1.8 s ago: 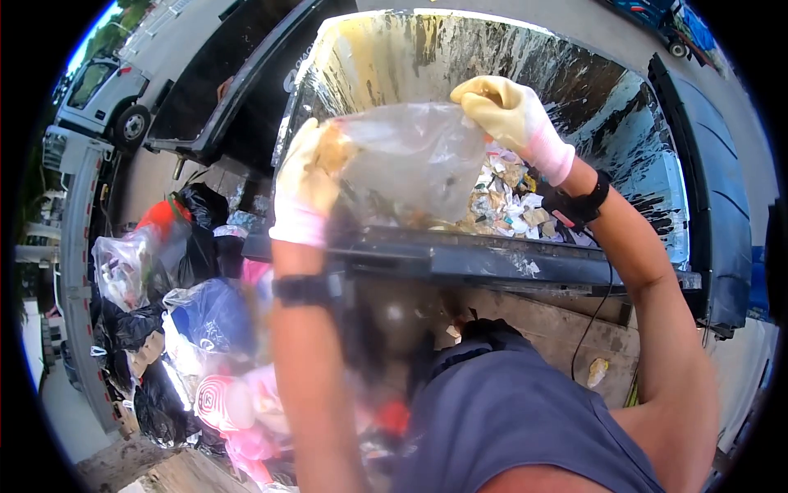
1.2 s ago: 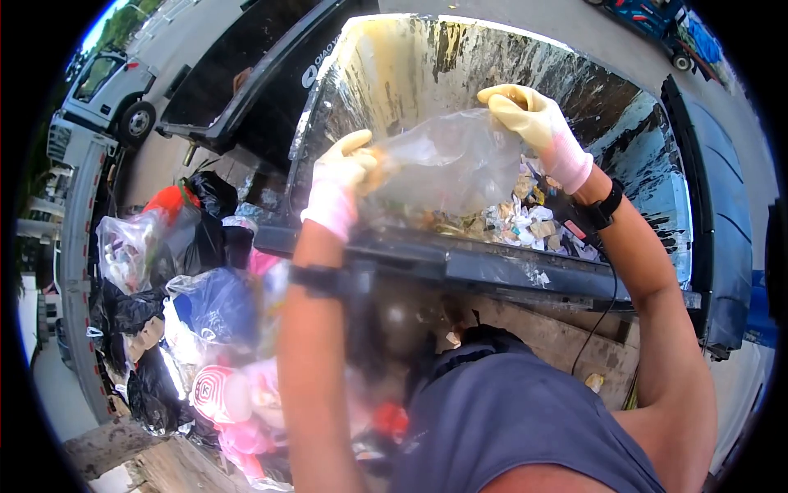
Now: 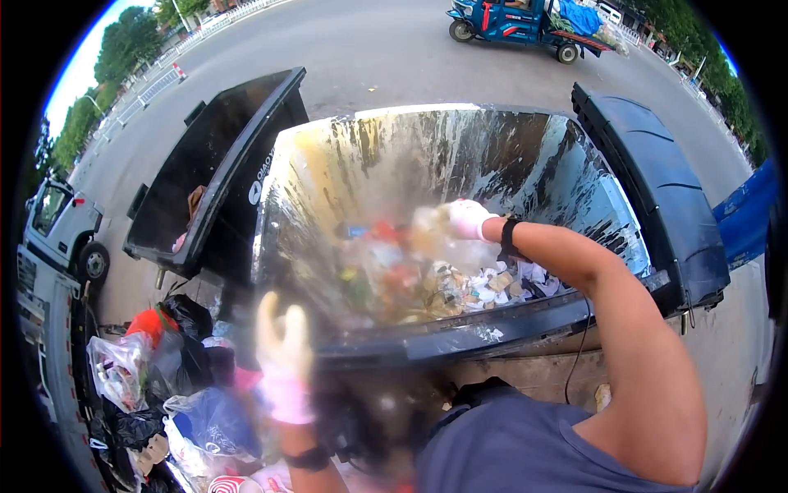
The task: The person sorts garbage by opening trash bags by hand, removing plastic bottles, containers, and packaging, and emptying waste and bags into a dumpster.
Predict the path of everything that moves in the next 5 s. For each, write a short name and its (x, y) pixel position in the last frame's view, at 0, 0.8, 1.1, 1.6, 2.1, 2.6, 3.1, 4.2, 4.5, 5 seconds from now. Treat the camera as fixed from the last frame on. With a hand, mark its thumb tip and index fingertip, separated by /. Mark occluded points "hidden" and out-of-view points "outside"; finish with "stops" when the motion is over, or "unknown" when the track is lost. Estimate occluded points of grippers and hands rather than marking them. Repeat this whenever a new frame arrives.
clear plastic bag: (431, 232) (351, 296) (280, 346) outside outside hidden hidden hidden hidden hidden
red and white paper bucket: (228, 486) (228, 486) (228, 486) (228, 486) outside outside outside outside outside outside
left hand: (295, 312)/(275, 297) (338, 383)/(289, 371) (274, 468)/(242, 460) unknown
right hand: (449, 226)/(443, 217) (329, 327)/(313, 323) (273, 456)/(260, 454) outside outside/(219, 488) outside/(228, 492) outside outside outside outside

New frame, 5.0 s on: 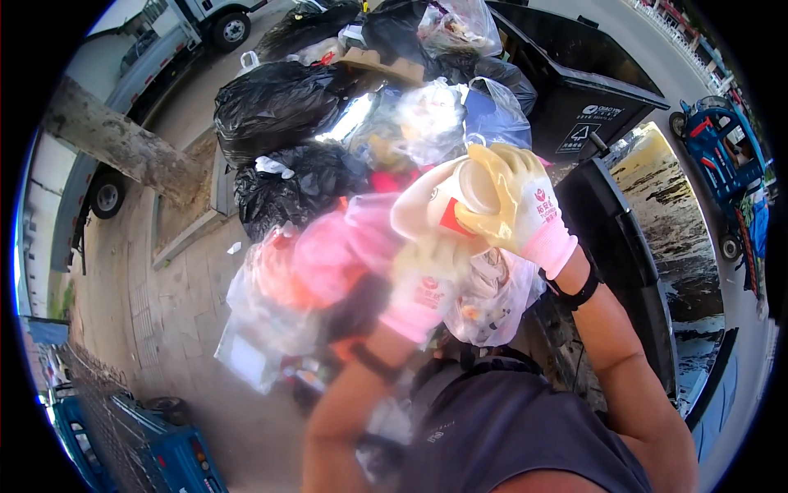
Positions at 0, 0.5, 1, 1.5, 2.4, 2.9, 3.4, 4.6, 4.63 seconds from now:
red and white paper bucket: (425, 207) (384, 204) (261, 375) (291, 398) (295, 376) stops
white paper cup with red logo: (462, 197) (399, 195) (248, 366) (275, 404) hidden hidden hidden hidden hidden
brown cardboard cup carrier: (382, 65) (382, 65) (381, 62) (258, 320) hidden hidden hidden hidden hidden
full black trash bag with white drawstring: (308, 27) (308, 27) (308, 27) (308, 27) (308, 27) (308, 27) (308, 27) (328, 10) (325, 8)
left hand: (448, 266)/(453, 254) (387, 287)/(394, 265) (280, 415)/(275, 405) (309, 435)/(300, 427) (320, 410)/(307, 409) (223, 293)/(197, 285) (318, 53)/(295, 34) (304, 13)/(299, 15) (299, 10)/(294, 11)
right hand: (469, 212)/(477, 153) (484, 147)/(480, 104) (412, 76)/(419, 64) (281, 298)/(260, 297) (349, 311)/(338, 290) (466, 277)/(459, 248) (611, 213)/(632, 192) stops

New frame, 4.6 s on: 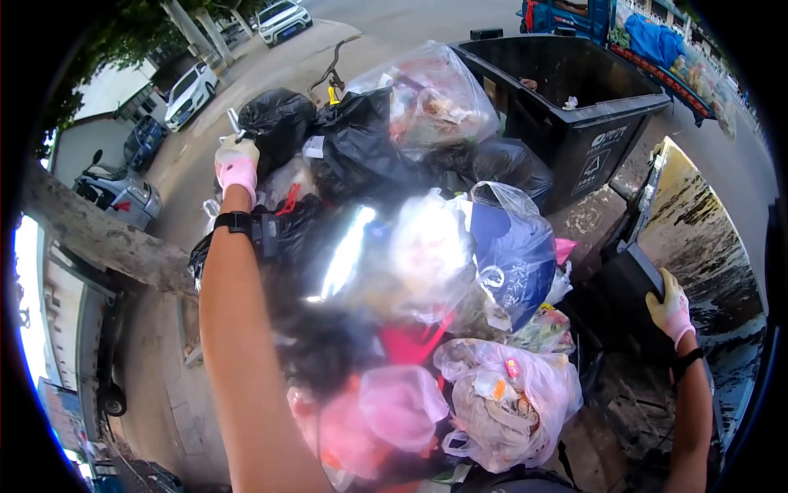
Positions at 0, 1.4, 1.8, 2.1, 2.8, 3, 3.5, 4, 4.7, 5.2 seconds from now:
full black trash bag with white drawstring: (277, 121) (249, 462) (204, 489) (225, 458) (381, 216) (383, 153) (402, 187) stops
bunch of black, pink and orange plastic bags: (359, 145) (372, 303) (379, 359) (383, 359) (408, 416) (408, 416) (408, 416) (367, 408) (380, 391) (421, 359)
left hand: (245, 139)/(241, 139) (152, 485)/(139, 465) outside (149, 492)/(134, 475) (173, 146)/(169, 115) (266, 73)/(241, 63) (291, 301)/(252, 276) (335, 399)/(325, 386) (311, 432)/(305, 422) (396, 378)/(376, 350)
right hand: (654, 297)/(664, 270) (415, 326)/(406, 317) (414, 391)/(416, 384) (416, 393)/(410, 382) (520, 436)/(524, 410) (554, 421)/(558, 400) (526, 415)/(532, 379) (369, 420)/(380, 356) (419, 339)/(427, 337) (451, 327)/(457, 325)

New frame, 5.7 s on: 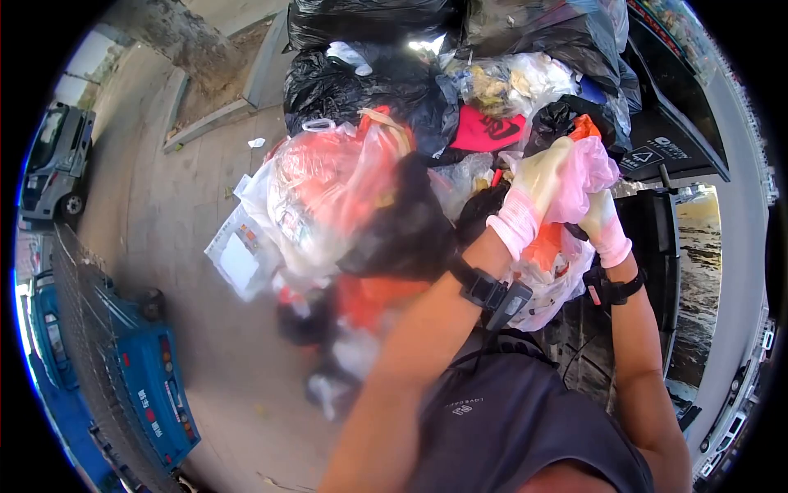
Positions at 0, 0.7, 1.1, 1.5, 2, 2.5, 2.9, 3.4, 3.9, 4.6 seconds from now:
bunch of black, pink and orange plastic bags: (569, 166) (630, 189) (626, 207) (631, 224) (632, 240) (636, 256) (621, 243) (623, 254) (641, 270) (615, 276)
gray plastic mailer bag: (431, 113) (431, 113) (431, 113) (431, 113) (431, 113) (431, 113) (431, 113) (436, 98) (406, 79) (522, 167)
left hand: (574, 155)/(577, 153) (501, 221)/(474, 179) (411, 264)/(415, 255) (433, 275)/(437, 267) (422, 123)/(407, 103) (341, 157)/(324, 154) (318, 222)/(318, 213) (449, 117)/(417, 110) (399, 77)/(385, 89) (553, 266)/(553, 256)
right hand: (561, 197)/(558, 169) (636, 192)/(638, 178) (649, 217)/(639, 201) (642, 231)/(637, 217) (645, 245)/(640, 230) (645, 268)/(638, 250) (633, 254)/(622, 233) (626, 263)/(619, 239) (638, 281)/(633, 260) (622, 269)/(607, 261)

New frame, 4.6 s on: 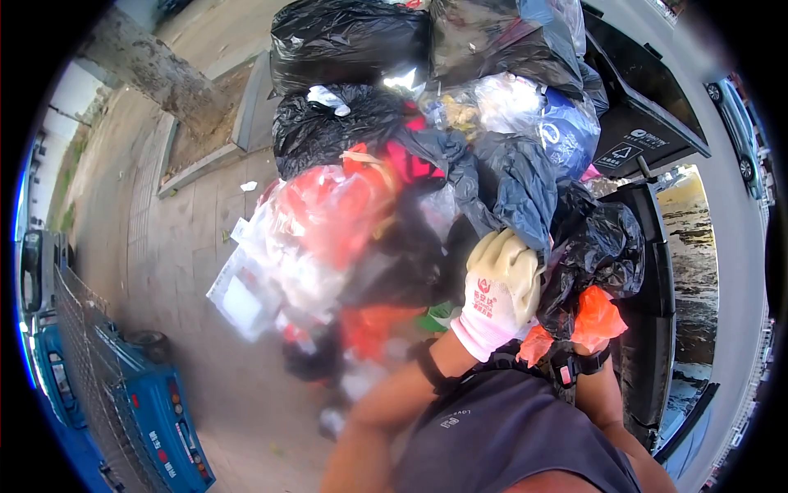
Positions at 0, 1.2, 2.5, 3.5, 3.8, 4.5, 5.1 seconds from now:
bunch of black, pink and orange plastic bags: (591, 271) (644, 308) (553, 352) (297, 371) (334, 368) (313, 426) (340, 434)
gray plastic mailer bag: (499, 185) (563, 234) (506, 257) (336, 354) (374, 355) (325, 408) hidden
left hand: (533, 272)/(530, 263) (613, 296)/(615, 280) (435, 457)/(420, 434) (320, 431)/(325, 432) (319, 408)/(326, 407) (323, 449)/(316, 450) (311, 446)/(310, 444)
right hand: (601, 264)/(584, 259) (648, 312)/(637, 299) (548, 332)/(525, 325) (298, 357)/(294, 365) (340, 360)/(336, 369) (313, 420)/(318, 427) (332, 433)/(335, 435)

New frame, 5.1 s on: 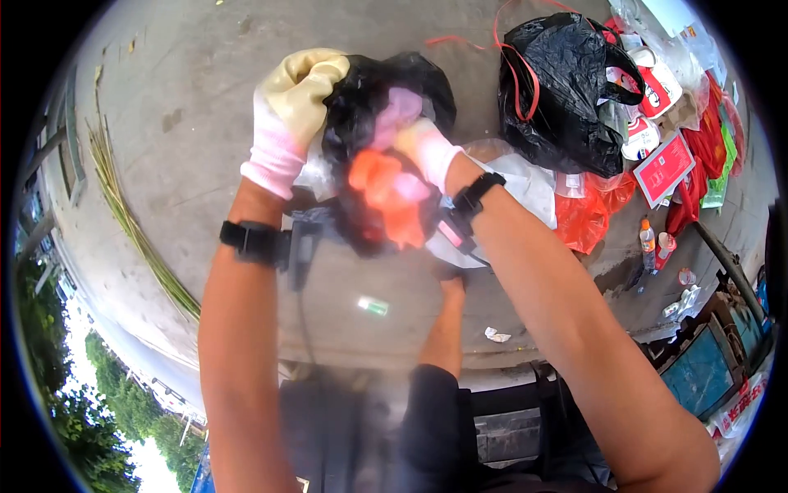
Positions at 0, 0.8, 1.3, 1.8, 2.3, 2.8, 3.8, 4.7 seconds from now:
bunch of black, pink and orange plastic bags: (388, 160) (367, 187) (375, 177) (375, 177) hidden hidden hidden hidden
left hand: (333, 71)/(341, 63) (344, 144)/(356, 137) (323, 155)/(311, 132) (353, 431)/(327, 406) outside/(379, 462) unknown
right hand: (386, 127)/(375, 135) (380, 181)/(376, 158) (470, 190)/(453, 161) (670, 397)/(674, 379) outside unknown

